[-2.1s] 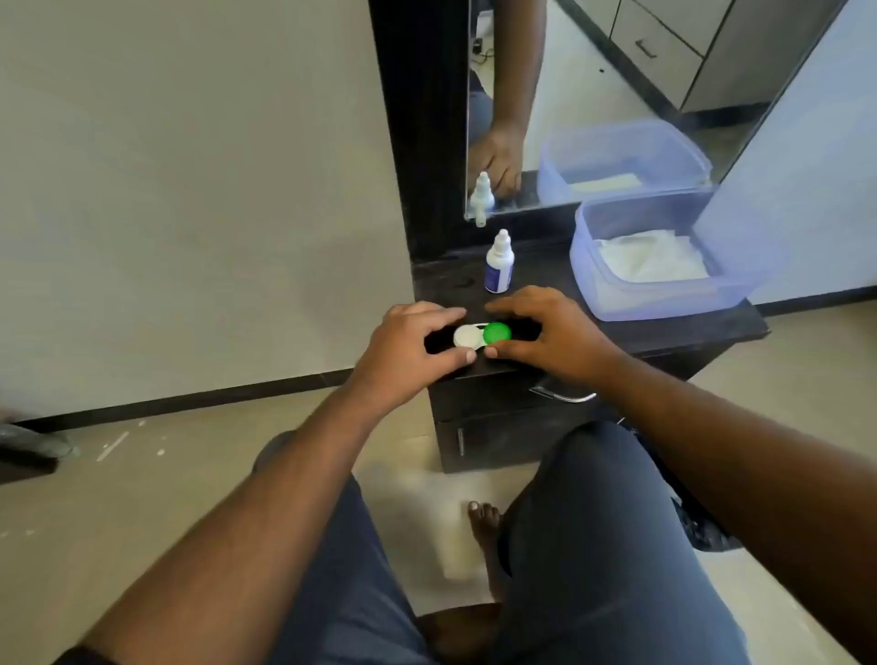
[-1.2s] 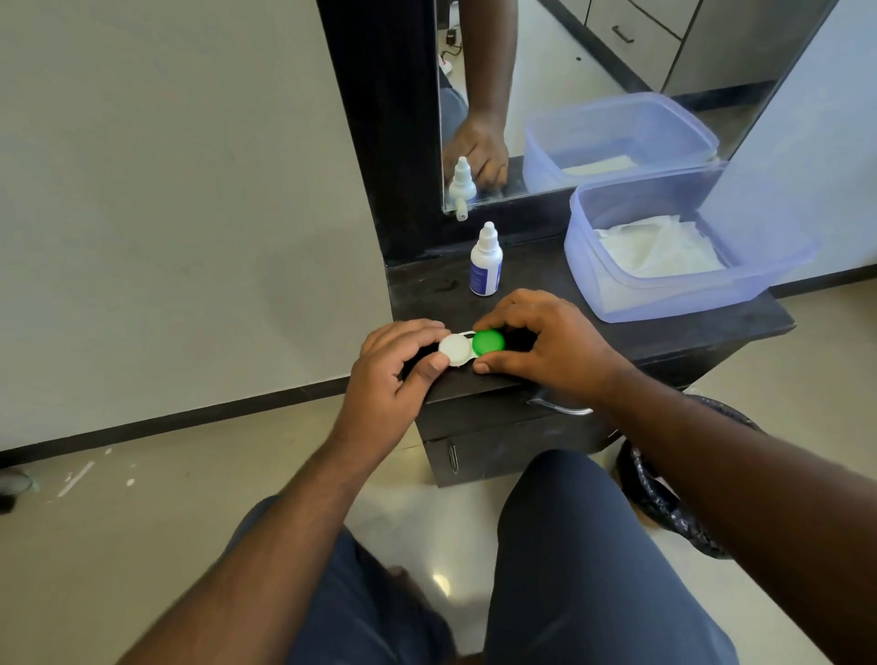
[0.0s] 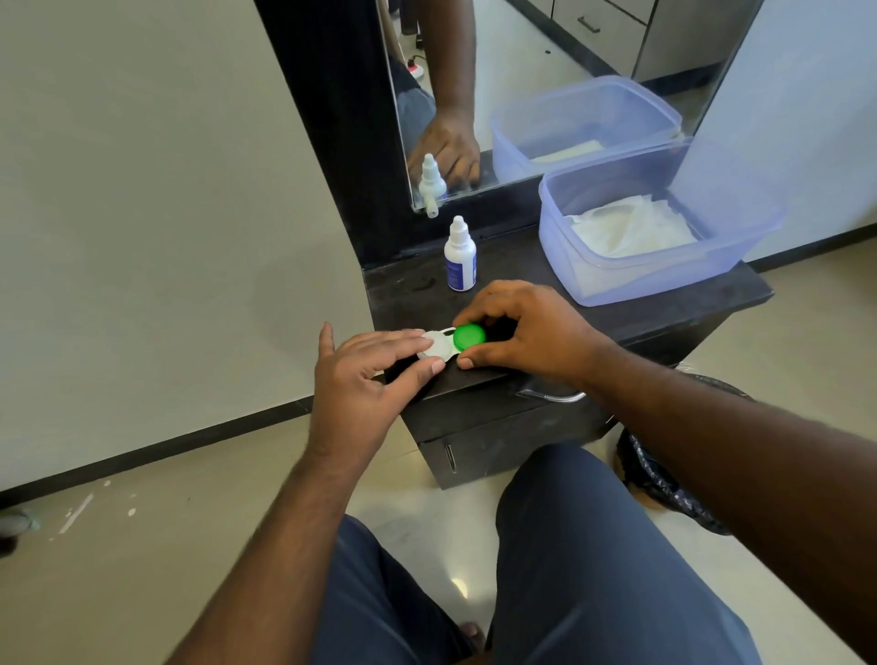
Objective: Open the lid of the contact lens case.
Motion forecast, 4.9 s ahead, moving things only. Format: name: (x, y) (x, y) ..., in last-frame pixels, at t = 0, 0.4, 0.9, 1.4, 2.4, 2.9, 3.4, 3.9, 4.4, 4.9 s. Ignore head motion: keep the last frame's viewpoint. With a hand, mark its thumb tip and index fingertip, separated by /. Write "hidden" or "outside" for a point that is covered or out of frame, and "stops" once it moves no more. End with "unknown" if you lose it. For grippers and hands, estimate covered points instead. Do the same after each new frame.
white contact lens case: (452, 343) (453, 344) (454, 344) (448, 350) (449, 350) (448, 350) (449, 350) (450, 350) (451, 349) (527, 345)
clear lens case lid: (434, 346) (415, 304) stops
green lens case lid: (469, 337) (470, 336) (470, 337) (467, 342) (467, 344) (467, 344) (468, 343) (466, 315) (470, 309) (469, 309)
left hand: (443, 363)/(435, 338) (411, 288)/(418, 294) (433, 343)/(422, 315) (443, 368)/(435, 335) (442, 368)/(434, 334) (444, 369)/(436, 336) (446, 369)/(439, 335) (445, 368)/(437, 334) (445, 370)/(435, 334) (519, 366)/(512, 326)
right hand: (458, 361)/(449, 322) (457, 364)/(451, 324) (460, 362)/(450, 321) (457, 370)/(454, 332) (466, 376)/(446, 319) (477, 366)/(442, 307) (462, 371)/(444, 316) (470, 308)/(460, 296) (487, 297)/(484, 285) (542, 372)/(541, 314)

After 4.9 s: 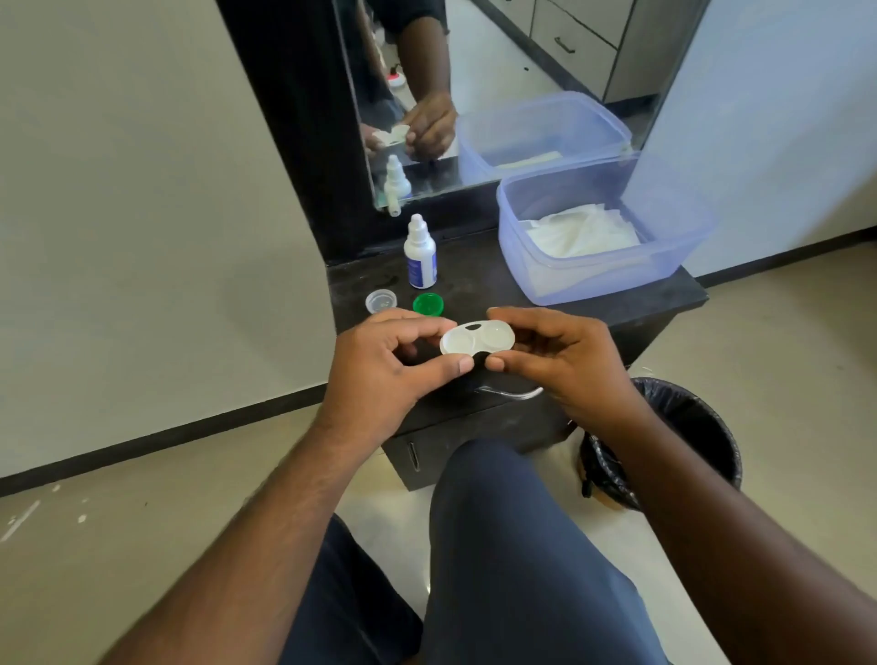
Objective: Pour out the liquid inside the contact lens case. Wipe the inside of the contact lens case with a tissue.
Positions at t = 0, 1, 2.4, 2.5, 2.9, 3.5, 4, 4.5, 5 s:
white contact lens case: (477, 339) (784, 396) hidden hidden (729, 373) (596, 320) (464, 326) stops
left hand: (468, 358)/(461, 320) (685, 302)/(684, 303) (708, 303)/(693, 296) (712, 301)/(694, 294) (697, 301)/(692, 301) (493, 353)/(495, 342) (408, 355)/(409, 353) (427, 350)/(423, 334) (441, 351)/(428, 336)
right hand: (491, 365)/(490, 310) (788, 413)/(812, 381) (740, 381)/(707, 360) (743, 384)/(712, 360) (735, 377)/(721, 345) (620, 343)/(615, 300) (476, 338)/(475, 294) (545, 270)/(548, 239) (548, 249)/(539, 229)

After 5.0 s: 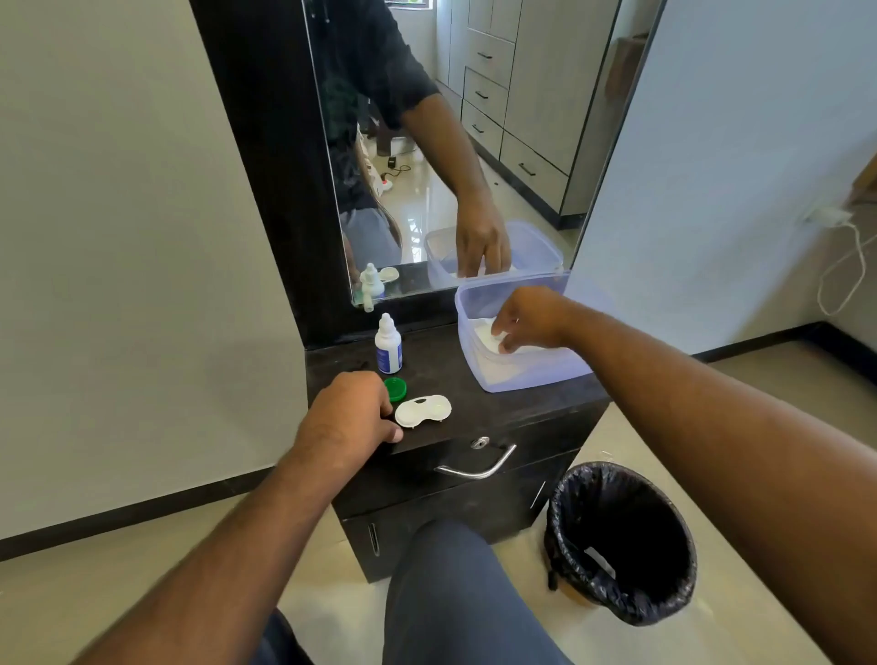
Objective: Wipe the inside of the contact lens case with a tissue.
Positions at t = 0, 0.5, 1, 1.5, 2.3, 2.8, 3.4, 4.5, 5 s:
white contact lens case: (423, 410) (423, 410) (423, 410) (423, 410) (401, 422) (378, 480) (386, 514) (346, 500) (338, 482)
white tissue: (496, 336) (496, 338) (498, 336) (578, 249) (488, 440) (418, 490) (415, 499) (369, 521) (359, 502)
left hand: (402, 431)/(392, 417) (401, 432)/(387, 412) (402, 435)/(383, 411) (398, 430)/(387, 416) (394, 445)/(382, 427) (358, 495)/(350, 472) (381, 503)/(382, 508) (338, 516)/(317, 536) (335, 501)/(312, 520)
right hand: (498, 345)/(491, 327) (491, 332)/(491, 328) (491, 328)/(488, 327) (618, 231)/(594, 224) (484, 406)/(492, 396) (395, 462)/(412, 445) (386, 491)/(388, 471) (370, 547)/(356, 520) (380, 518)/(353, 501)

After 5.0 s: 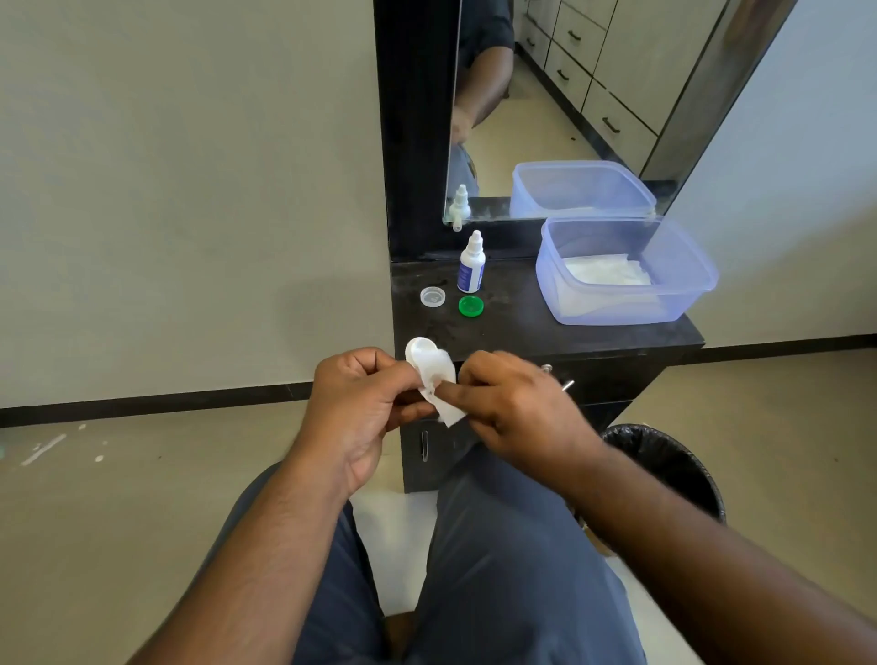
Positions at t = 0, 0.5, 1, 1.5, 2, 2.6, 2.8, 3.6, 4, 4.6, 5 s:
white contact lens case: (428, 365) (434, 355) (431, 367) (435, 371) (429, 351) (427, 362) (423, 359) (418, 378) (421, 387) (432, 410) (433, 406)
white tissue: (443, 385) (451, 375) (444, 391) (457, 408) (454, 406) (439, 399) (436, 380) (475, 419) (427, 415) (440, 444) (441, 433)
left hand: (425, 379)/(409, 386) (431, 368)/(418, 374) (428, 377)/(411, 384) (432, 382)/(423, 388) (422, 356)/(415, 369) (420, 371)/(409, 379) (417, 373)/(408, 379) (414, 386)/(398, 395) (416, 394)/(405, 404) (427, 420)/(421, 423) (430, 415)/(423, 423)
right hand: (461, 401)/(438, 383) (471, 384)/(448, 363) (442, 407)/(432, 401) (458, 399)/(441, 378) (466, 377)/(439, 372) (453, 402)/(433, 376) (452, 397)/(437, 369) (494, 376)/(483, 366) (459, 392)/(441, 391) (443, 418)/(444, 414) (449, 415)/(450, 407)

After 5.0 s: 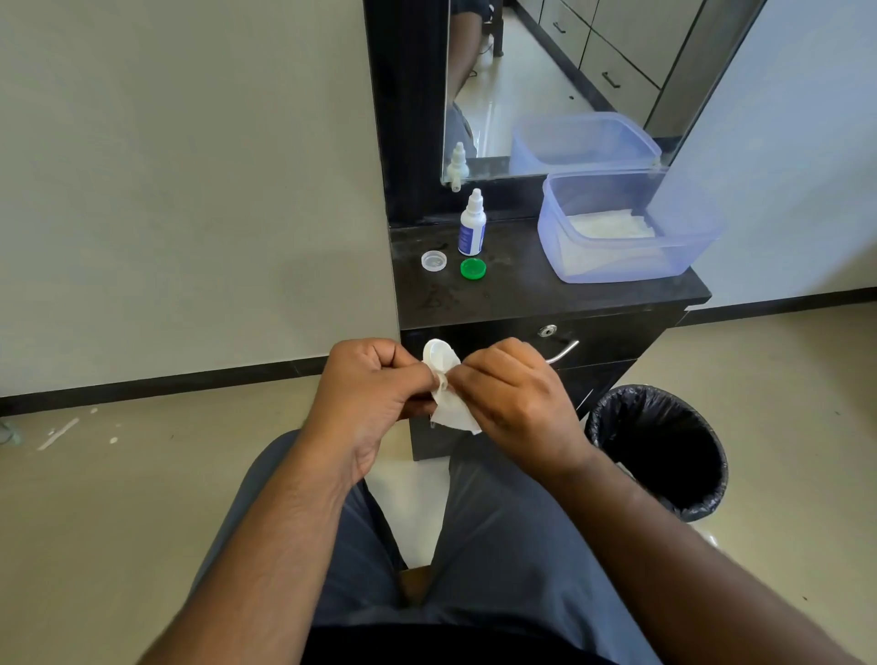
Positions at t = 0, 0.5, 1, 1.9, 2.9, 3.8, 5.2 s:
white contact lens case: (440, 367) (442, 352) (432, 346) (436, 350) (422, 378) (415, 431) (413, 389)
white tissue: (449, 394) (457, 389) (451, 385) (460, 387) (442, 410) (446, 454) (417, 440)
left hand: (438, 375)/(431, 384) (439, 365)/(441, 371) (436, 360)/(440, 365) (422, 342)/(426, 349) (440, 363)/(441, 374) (441, 412)/(447, 418) (402, 396)/(406, 399)
right hand: (456, 375)/(458, 368) (465, 355)/(465, 351) (458, 345)/(458, 343) (465, 362)/(461, 349) (429, 389)/(420, 384) (427, 422)/(422, 428) (417, 404)/(426, 419)

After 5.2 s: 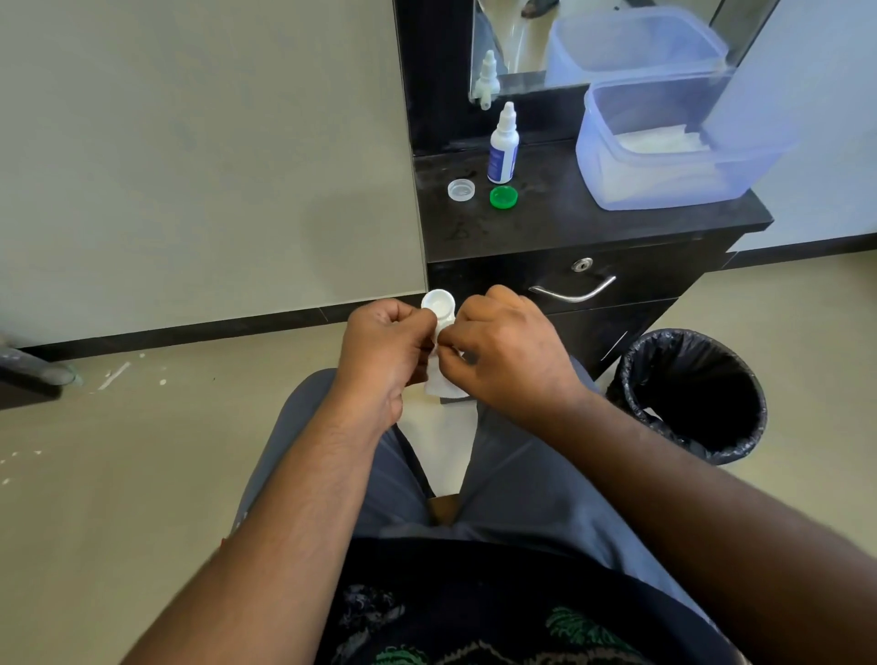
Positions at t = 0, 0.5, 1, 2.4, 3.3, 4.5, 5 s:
white contact lens case: (440, 321) (438, 324) (444, 316) (452, 330) (462, 346) (450, 367) (441, 335)
white tissue: (444, 372) (452, 373) (456, 351) (481, 357) (480, 352) (476, 371) (459, 356)
left hand: (428, 329)/(433, 331) (421, 331)/(430, 329) (428, 328)/(434, 323) (434, 334)/(437, 329) (449, 333)/(456, 330) (440, 351)/(455, 350) (427, 325)/(438, 321)
right hand: (444, 335)/(453, 351) (451, 333)/(470, 348) (453, 329)/(473, 348) (487, 338)/(476, 328) (483, 342)/(475, 331) (494, 352)/(466, 345) (462, 336)/(446, 318)

